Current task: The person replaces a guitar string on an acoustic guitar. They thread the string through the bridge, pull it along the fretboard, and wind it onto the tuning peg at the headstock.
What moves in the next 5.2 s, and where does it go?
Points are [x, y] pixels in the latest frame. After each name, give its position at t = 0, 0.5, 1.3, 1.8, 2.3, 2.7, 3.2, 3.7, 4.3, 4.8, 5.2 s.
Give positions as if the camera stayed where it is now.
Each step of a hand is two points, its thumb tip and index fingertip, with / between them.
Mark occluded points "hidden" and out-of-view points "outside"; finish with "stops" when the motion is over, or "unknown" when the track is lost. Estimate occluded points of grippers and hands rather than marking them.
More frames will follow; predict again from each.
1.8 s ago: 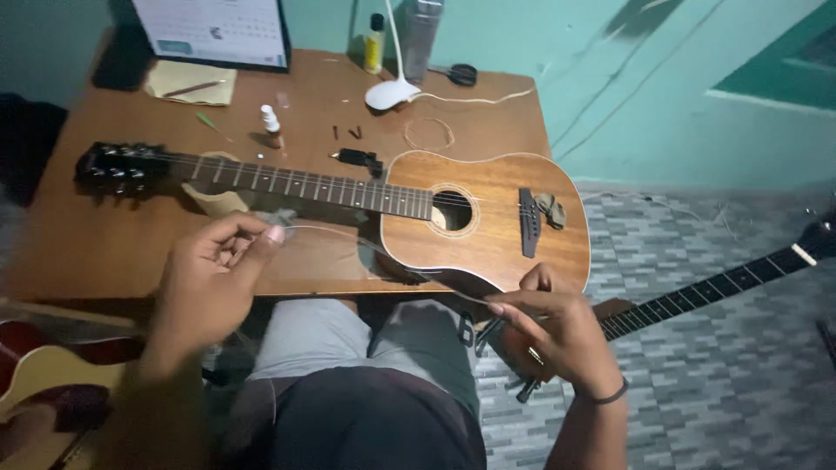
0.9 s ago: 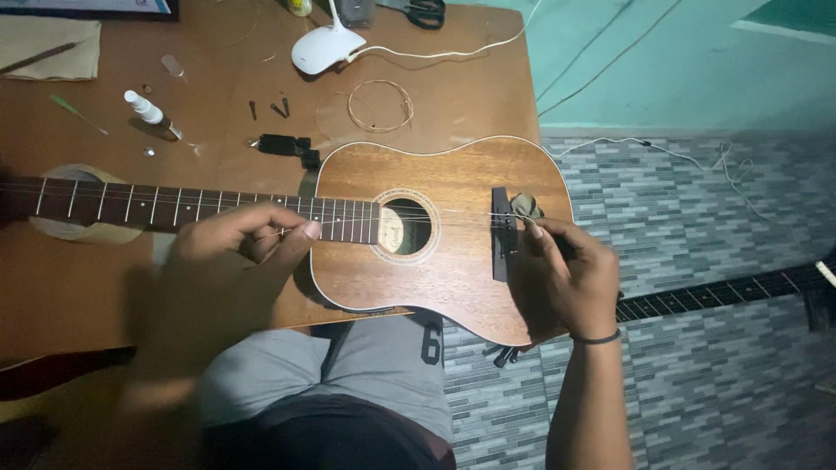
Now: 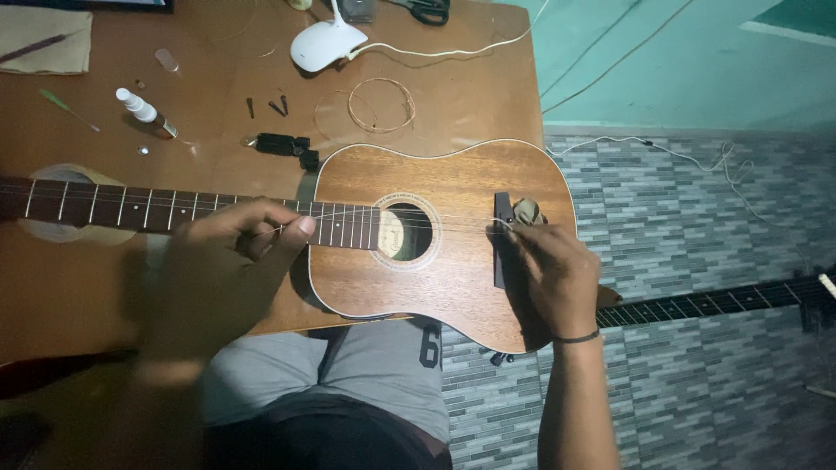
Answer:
loose metal guitar string: [411, 213] [389, 228] outside outside outside [219, 300] [306, 332] [400, 437] [502, 359] [508, 361] [484, 361]
left hand: [304, 223]/[303, 245] [278, 224]/[282, 235] outside outside outside outside [13, 274]/[5, 257] [313, 279]/[318, 283] [481, 353]/[481, 357] [499, 362]/[506, 359] [498, 360]/[505, 360]
right hand: [511, 241]/[512, 228] [491, 244]/[487, 236] outside outside [22, 262]/[35, 249] [462, 272]/[459, 271] [539, 247]/[537, 241] [543, 247]/[536, 244] [543, 243]/[534, 241] [533, 240]/[527, 237] [504, 254]/[507, 253]

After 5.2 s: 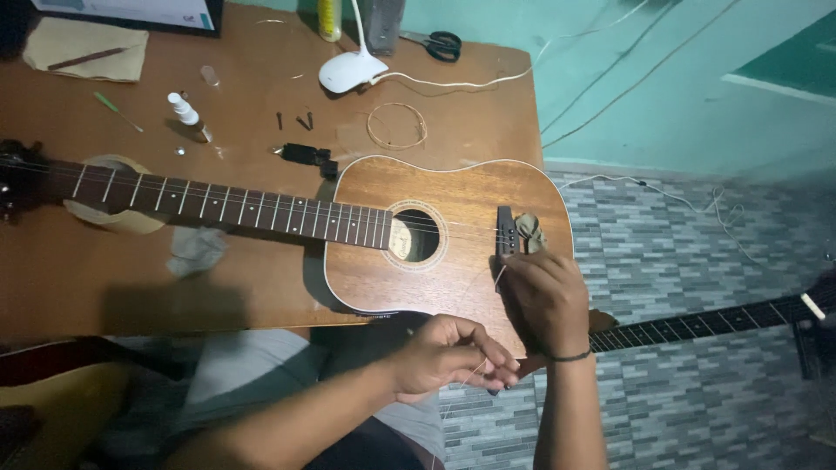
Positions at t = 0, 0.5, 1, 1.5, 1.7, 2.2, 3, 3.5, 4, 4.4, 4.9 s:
loose metal guitar string: [479, 367] [310, 372] [310, 326] [361, 310] [367, 307] [422, 249] [310, 236] [4, 217] outside outside outside
left hand: [493, 366]/[500, 366] [358, 316]/[369, 303] [358, 302]/[375, 285] [422, 293]/[432, 283] [426, 291]/[434, 284] [383, 270]/[398, 260] [233, 239]/[241, 222] outside outside outside outside
right hand: [502, 266]/[504, 265] [477, 267]/[465, 259] [532, 257]/[531, 253] [538, 261]/[537, 248] [534, 260]/[528, 246] [516, 259]/[515, 253] [403, 246]/[397, 244] [109, 229]/[125, 221] outside outside outside

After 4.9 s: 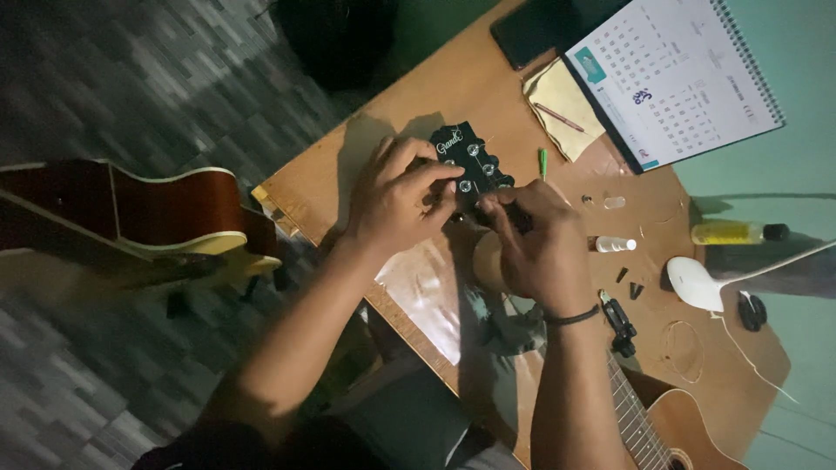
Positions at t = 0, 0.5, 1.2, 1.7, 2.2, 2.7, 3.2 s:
loose metal guitar string: [478, 200] [479, 189] [479, 186] [475, 180] [526, 266] [574, 375] [642, 440]
left hand: [455, 181]/[454, 175] [460, 185]/[469, 180] [464, 181]/[470, 171] [465, 178]/[463, 173] [460, 184]/[461, 182] [479, 217]/[485, 195] outside
right hand: [485, 201]/[487, 197] [490, 195]/[492, 190] [492, 189]/[492, 190] [483, 185]/[482, 176] [577, 324]/[577, 311] outside outside

